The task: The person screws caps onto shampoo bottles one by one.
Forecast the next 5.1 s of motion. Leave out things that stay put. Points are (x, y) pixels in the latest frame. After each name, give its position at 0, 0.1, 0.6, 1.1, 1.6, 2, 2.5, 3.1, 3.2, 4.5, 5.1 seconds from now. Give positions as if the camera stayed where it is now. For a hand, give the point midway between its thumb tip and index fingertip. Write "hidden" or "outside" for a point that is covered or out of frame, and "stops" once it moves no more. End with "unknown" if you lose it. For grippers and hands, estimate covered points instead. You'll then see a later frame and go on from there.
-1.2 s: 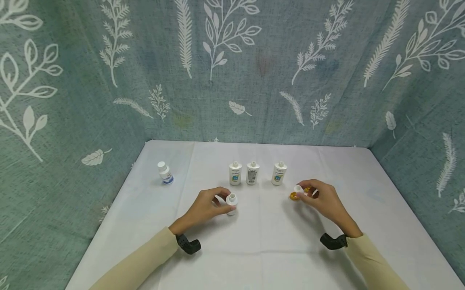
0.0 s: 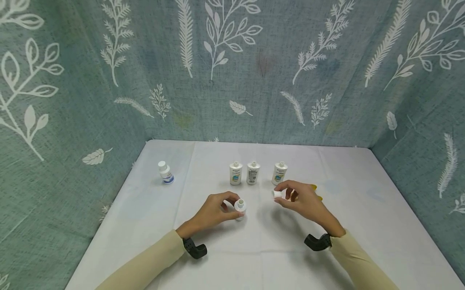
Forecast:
white screw cap: (278, 194) (275, 195) (265, 195) (256, 197) (247, 198) (243, 199) stops
right hand: (267, 196) (265, 196) (256, 197) (244, 198) (236, 199) (231, 201) stops

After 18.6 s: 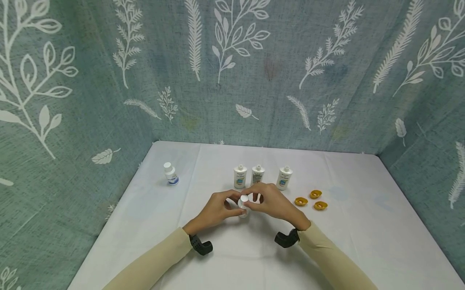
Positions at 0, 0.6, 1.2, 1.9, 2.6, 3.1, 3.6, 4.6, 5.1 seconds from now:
small white bottle: (243, 208) (244, 208) (244, 208) (244, 207) (242, 205) (230, 195) (211, 182) (196, 172) (195, 175)
white screw cap: (244, 199) (245, 199) (244, 199) (245, 199) (242, 197) (230, 185) (210, 174) (194, 163) (193, 165)
left hand: (236, 205) (237, 205) (237, 205) (237, 205) (235, 203) (223, 191) (204, 179) (188, 167) (188, 170)
right hand: (234, 200) (234, 200) (234, 200) (234, 200) (237, 197) (245, 194) (252, 197) (258, 198) (258, 200)

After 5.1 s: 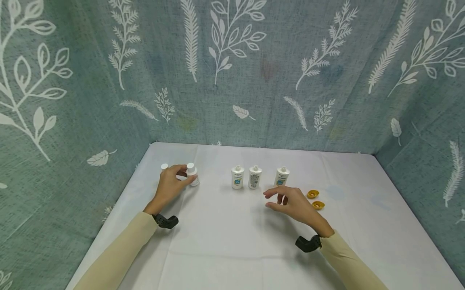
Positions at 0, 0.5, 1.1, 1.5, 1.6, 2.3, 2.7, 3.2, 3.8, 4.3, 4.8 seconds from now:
left hand: (185, 171) (185, 173) (184, 166) (195, 167) (197, 168) (217, 176) (221, 177) (225, 178) (227, 175) stops
right hand: (256, 200) (257, 200) (263, 200) (277, 199) (280, 199) (304, 203) (311, 203) (312, 206) (308, 205) stops

